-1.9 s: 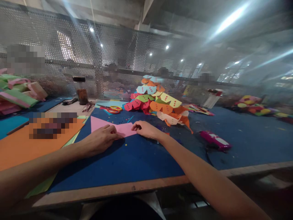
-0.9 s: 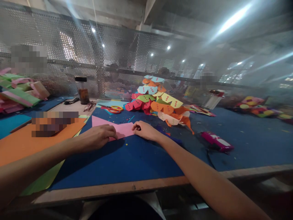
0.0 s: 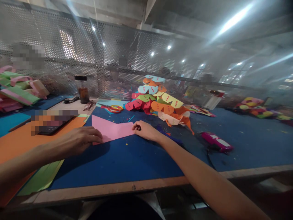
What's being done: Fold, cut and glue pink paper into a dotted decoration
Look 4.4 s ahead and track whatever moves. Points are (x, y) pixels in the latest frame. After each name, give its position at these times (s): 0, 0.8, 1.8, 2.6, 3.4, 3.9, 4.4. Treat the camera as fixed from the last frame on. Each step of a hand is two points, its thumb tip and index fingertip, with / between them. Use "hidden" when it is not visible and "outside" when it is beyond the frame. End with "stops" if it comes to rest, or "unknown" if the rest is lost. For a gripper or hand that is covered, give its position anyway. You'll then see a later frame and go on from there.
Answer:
left hand: (92, 139)/(102, 145) (80, 143)/(96, 146) (100, 141)/(112, 143) (108, 129)/(113, 124) (108, 122)/(113, 121) (111, 121)/(110, 122) (107, 114)/(106, 115)
right hand: (135, 132)/(133, 131) (135, 132)/(133, 131) (142, 132)/(133, 131) (133, 127)/(131, 121) (132, 125)/(127, 123) (132, 122)/(128, 120) (139, 112)/(136, 121)

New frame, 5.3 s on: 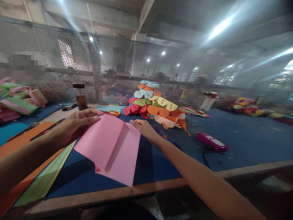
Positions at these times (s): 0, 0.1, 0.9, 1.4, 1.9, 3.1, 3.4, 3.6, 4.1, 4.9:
large pink paper sheet: (103, 142) (100, 147) (98, 170) (98, 170) (99, 170) (104, 163) (105, 160) (105, 160) (105, 161) (108, 159)
pink paper strip: (125, 155) (124, 158) (123, 164) (122, 161) (122, 160) (127, 153) (124, 143) (125, 142) (125, 143) (128, 146)
left hand: (101, 118)/(103, 116) (100, 124)/(102, 122) (116, 144)/(123, 144) (116, 143)/(122, 143) (117, 142)/(123, 142) (116, 142)/(122, 140) (115, 143)/(122, 139) (116, 143)/(122, 139) (115, 143)/(122, 139) (115, 146)/(122, 141)
right hand: (130, 120)/(132, 128) (130, 122)/(133, 129) (129, 133)/(132, 134) (130, 136)/(132, 134) (129, 133)/(133, 136) (131, 129)/(134, 131) (130, 126)/(134, 134) (130, 128)/(134, 136) (129, 130)/(134, 137) (129, 133)/(135, 137)

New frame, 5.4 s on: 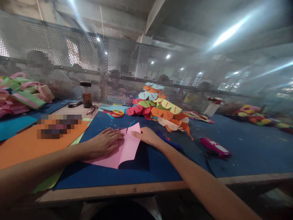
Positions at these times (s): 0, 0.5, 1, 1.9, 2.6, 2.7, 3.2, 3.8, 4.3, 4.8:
large pink paper sheet: (111, 158) (111, 158) (111, 158) (116, 151) (116, 152) (116, 152) (117, 151) (119, 150) stops
pink paper strip: (130, 145) (131, 147) (132, 148) (133, 141) (133, 141) (134, 141) (134, 141) (135, 140) stops
left hand: (118, 145)/(125, 140) (119, 146)/(125, 141) (119, 148)/(125, 142) (117, 148)/(124, 141) (117, 148)/(124, 141) (117, 148)/(125, 142) (118, 149)/(125, 142) (118, 149)/(125, 144) stops
right hand: (132, 133)/(139, 139) (133, 137)/(138, 141) (132, 139)/(138, 141) (132, 133)/(139, 139) (132, 138)/(138, 141) (133, 139)/(137, 142) (133, 137)/(138, 141) (132, 141)/(137, 143) (132, 141)/(137, 143) (133, 144)/(137, 147)

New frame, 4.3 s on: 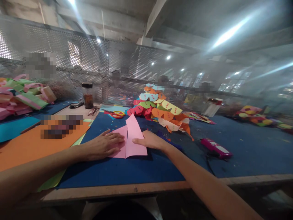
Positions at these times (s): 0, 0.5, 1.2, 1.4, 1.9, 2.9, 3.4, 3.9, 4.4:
large pink paper sheet: (120, 150) (120, 150) (121, 147) (121, 147) (121, 147) (119, 143) (120, 142) (118, 141) (117, 142)
pink paper strip: (135, 137) (135, 139) (135, 138) (135, 138) (135, 138) (138, 138) (121, 95) (119, 101) (117, 105)

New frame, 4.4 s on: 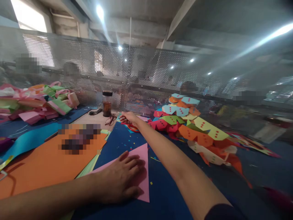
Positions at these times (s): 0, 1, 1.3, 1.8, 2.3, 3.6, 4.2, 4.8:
large pink paper sheet: (135, 172) (135, 174) (135, 176) (130, 177) (133, 166) (138, 162) (143, 155) (154, 144)
left hand: (143, 194)/(147, 169) (137, 178)/(135, 154) (133, 174)/(134, 152) (131, 157)/(133, 146) (134, 152)/(130, 150) (132, 150)/(129, 150) (136, 154)/(133, 146) (137, 163)/(135, 140)

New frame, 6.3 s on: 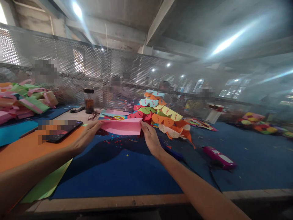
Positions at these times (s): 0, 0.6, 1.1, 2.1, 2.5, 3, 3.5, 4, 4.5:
large pink paper sheet: (122, 126) (123, 123) (123, 124) (123, 120) (109, 108) (101, 111) (99, 111) (104, 113) (109, 130)
red and yellow scissors: (114, 117) hidden hidden hidden hidden hidden (116, 117) (141, 113) (144, 121)
left hand: (106, 121)/(108, 125) (103, 120)/(104, 124) (104, 124)/(108, 120) (100, 124)/(106, 118) (90, 116)/(94, 110) (89, 115)/(92, 109) (90, 115)/(92, 109) (96, 116)/(98, 113) (101, 130)/(110, 120)
right hand: (141, 122)/(141, 131) (137, 127)/(137, 130) (138, 125)/(142, 122) (142, 119)/(138, 122) (132, 113)/(132, 113) unknown

